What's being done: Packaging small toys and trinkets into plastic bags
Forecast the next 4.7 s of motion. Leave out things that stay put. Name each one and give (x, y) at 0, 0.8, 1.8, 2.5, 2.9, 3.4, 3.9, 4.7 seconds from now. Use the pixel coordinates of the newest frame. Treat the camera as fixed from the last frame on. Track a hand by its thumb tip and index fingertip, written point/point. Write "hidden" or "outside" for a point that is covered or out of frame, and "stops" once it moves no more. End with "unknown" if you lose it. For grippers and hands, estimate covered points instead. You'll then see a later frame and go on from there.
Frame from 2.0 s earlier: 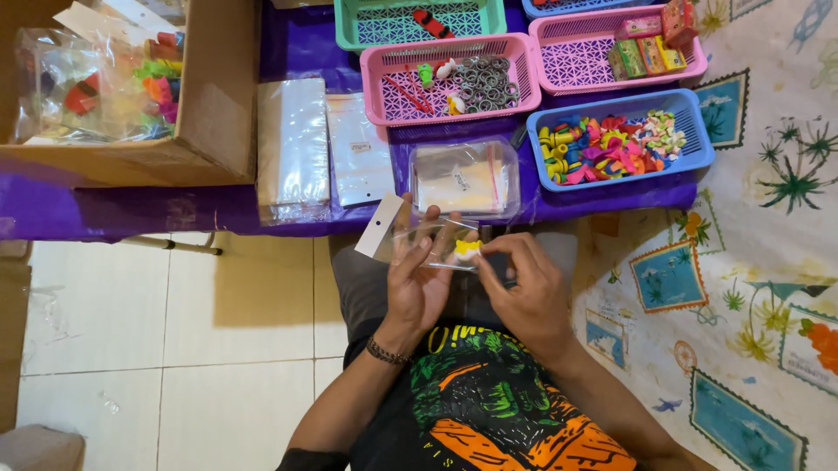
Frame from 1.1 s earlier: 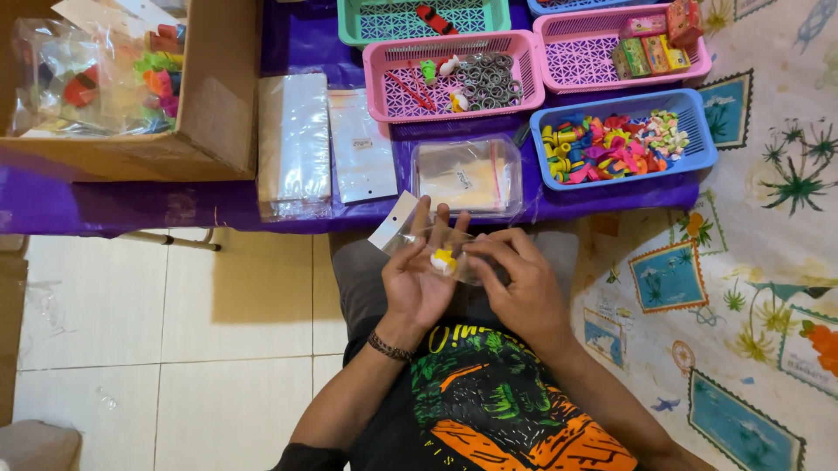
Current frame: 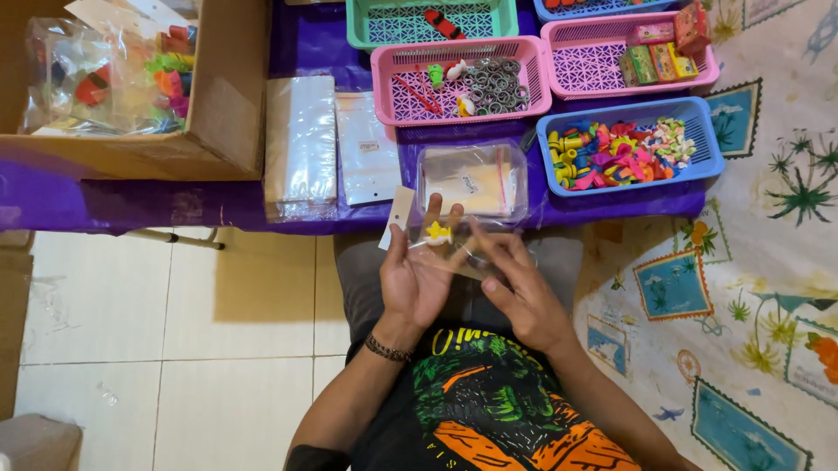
clear plastic bag with white header: (449, 241) (425, 231) (404, 224) (424, 234) (430, 235) (430, 236) (431, 237) (448, 240)
yellow and white toy fish: (436, 234) (413, 225) (391, 221) (411, 232) (416, 234) (417, 234) (418, 235) (442, 240)
red and white toy fish: (456, 71) (456, 71) (472, 129) (556, 284) (556, 279) (578, 277) (536, 252) (507, 248)
left hand: (397, 225)/(422, 198) (392, 223)/(391, 184) (365, 222)/(367, 182) (380, 231)/(389, 188) (385, 231)/(396, 190) (386, 232)/(397, 191) (387, 234)/(400, 193) (425, 244)/(420, 191)
right hand: (486, 281)/(471, 229) (488, 244)/(478, 229) (473, 139)/(477, 109) (570, 303)/(567, 280) (560, 303)/(599, 247) (588, 303)/(587, 260) (542, 261)/(536, 234) (502, 256)/(512, 231)

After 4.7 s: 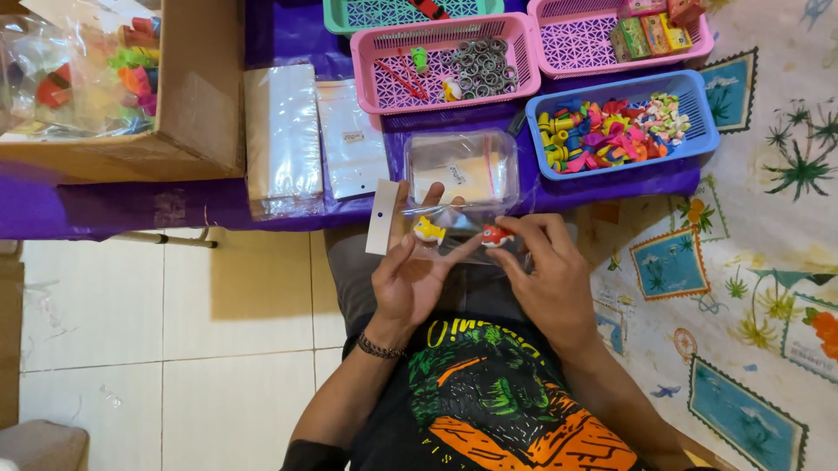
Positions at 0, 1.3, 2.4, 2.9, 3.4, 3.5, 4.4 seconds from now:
red and white toy fish: (496, 237) (460, 241) (443, 240) (441, 241) (437, 242) (438, 242) (458, 239)
left hand: (410, 237)/(404, 182) (432, 228)/(409, 180) (418, 224)/(427, 193) (417, 224)/(423, 190) (403, 221)/(429, 203) (406, 222)/(425, 201) (415, 220)/(434, 201)
right hand: (490, 245)/(500, 219) (503, 241)/(483, 237) (474, 264)/(467, 245) (469, 266)/(463, 245) (461, 271)/(456, 236) (458, 271)/(454, 238) (470, 245)/(473, 231)

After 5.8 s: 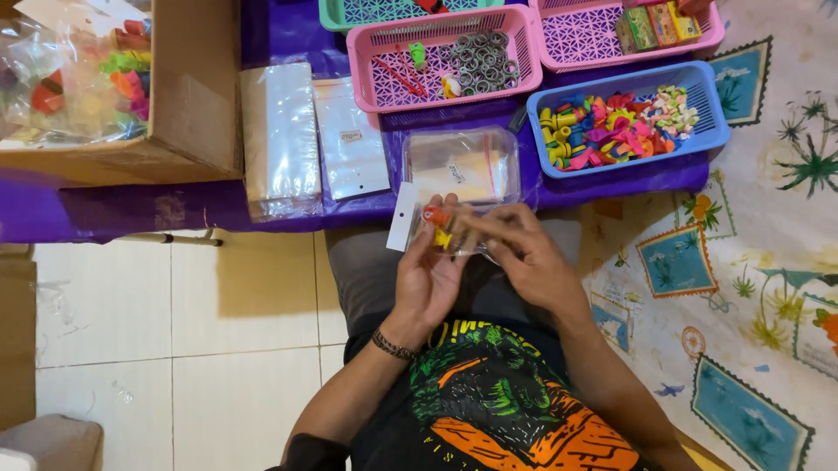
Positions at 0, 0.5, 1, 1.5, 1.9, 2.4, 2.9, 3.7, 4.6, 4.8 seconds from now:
clear plastic bag with white header: (450, 229) (406, 215) (365, 213) (356, 211) (376, 207) (425, 210) (438, 222) (444, 226) (437, 225) (438, 223)
yellow and white toy fish: (441, 238) (389, 225) (343, 228) (334, 227) (357, 223) (405, 219) (422, 227) (429, 228) (411, 229) (416, 225)
red and white toy fish: (436, 216) (388, 204) (341, 210) (333, 209) (354, 204) (405, 200) (424, 207) (433, 209) (418, 210) (423, 207)
red toy fishing rod: (399, 79) (399, 79) (399, 79) (400, 79) (454, 151) (526, 220) (488, 233) (465, 246) (439, 243) (438, 243)
left hand: (428, 226)/(437, 198) (407, 226)/(392, 188) (357, 221)/(338, 189) (348, 223)/(331, 191) (376, 221)/(349, 183) (436, 237)/(393, 176) (452, 253)/(415, 181) (459, 254)/(424, 183) (427, 231)/(423, 185) (436, 235)/(428, 185)
right hand: (490, 243)/(470, 218) (466, 222)/(465, 180) (413, 99)/(410, 87) (425, 85)/(422, 88) (470, 177)/(468, 155) (548, 235)/(543, 222) (523, 237)/(515, 224) (508, 244)/(497, 231) (498, 241)/(532, 228) (490, 248)/(519, 233)

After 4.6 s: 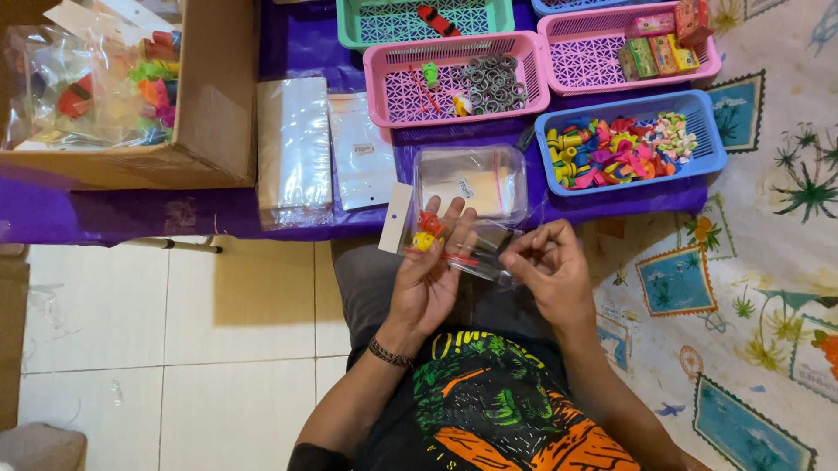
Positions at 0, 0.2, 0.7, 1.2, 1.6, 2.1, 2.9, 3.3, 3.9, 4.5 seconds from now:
clear plastic bag with white header: (448, 238) (448, 237) (443, 233) (441, 233) (437, 233) (439, 235) (509, 279) (497, 269) (504, 264) (521, 261)
yellow and white toy fish: (423, 242) (427, 238) (419, 236) (416, 233) (411, 236) (414, 240) (521, 299) (504, 283) (509, 276) (511, 272)
red and white toy fish: (429, 224) (434, 221) (424, 219) (422, 216) (417, 220) (419, 222) (504, 294) (485, 282) (490, 274) (499, 262)
red toy fishing rod: (449, 256) (448, 256) (442, 253) (441, 249) (437, 252) (443, 255) (516, 282) (516, 267) (518, 262) (524, 269)
left hand: (439, 244)/(435, 199) (447, 248)/(439, 199) (433, 239)/(429, 196) (434, 241)/(425, 195) (430, 239)/(420, 196) (440, 254)/(419, 195) (480, 330)/(457, 216) (488, 265)/(472, 232) (490, 268)/(476, 244) (497, 271)/(492, 235)
right hand: (506, 256)/(539, 244) (499, 262)/(527, 249) (504, 256)/(522, 235) (499, 257)/(517, 237) (500, 259)/(515, 239) (504, 256)/(518, 237) (516, 284)/(546, 214) (513, 250)/(521, 231) (535, 231)/(536, 231) (551, 226)/(550, 225)

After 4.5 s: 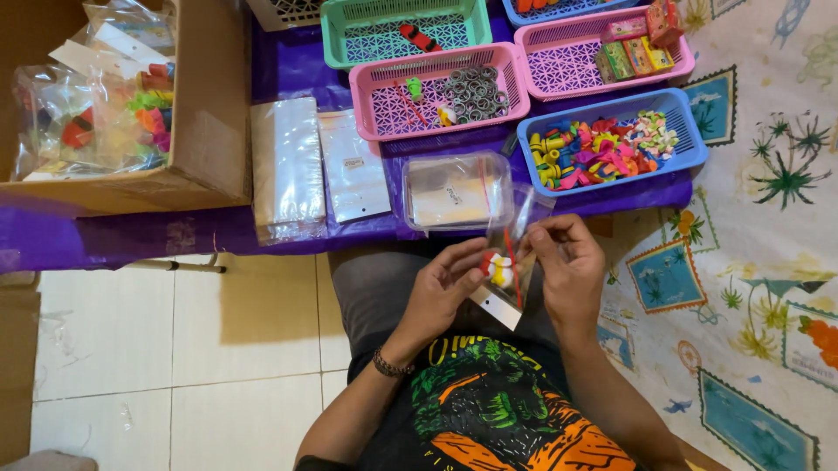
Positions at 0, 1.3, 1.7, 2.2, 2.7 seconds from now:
clear plastic bag with white header: (511, 260) (492, 251) (501, 253) (501, 265) (502, 269)
yellow and white toy fish: (501, 272) (498, 254) (505, 261) (508, 275) (510, 281)
red and white toy fish: (490, 263) (481, 259) (486, 255) (487, 273) (490, 282)
red toy fishing rod: (513, 268) (503, 242) (510, 252) (515, 260) (514, 266)
left hand: (488, 272)/(482, 237) (475, 281)/(471, 233) (481, 231)/(483, 214) (468, 220)/(466, 226) (489, 251)/(499, 211)
right hand: (537, 226)/(536, 224) (523, 221)/(526, 215) (527, 233)/(530, 228) (557, 221)/(548, 209) (527, 223)/(525, 227)

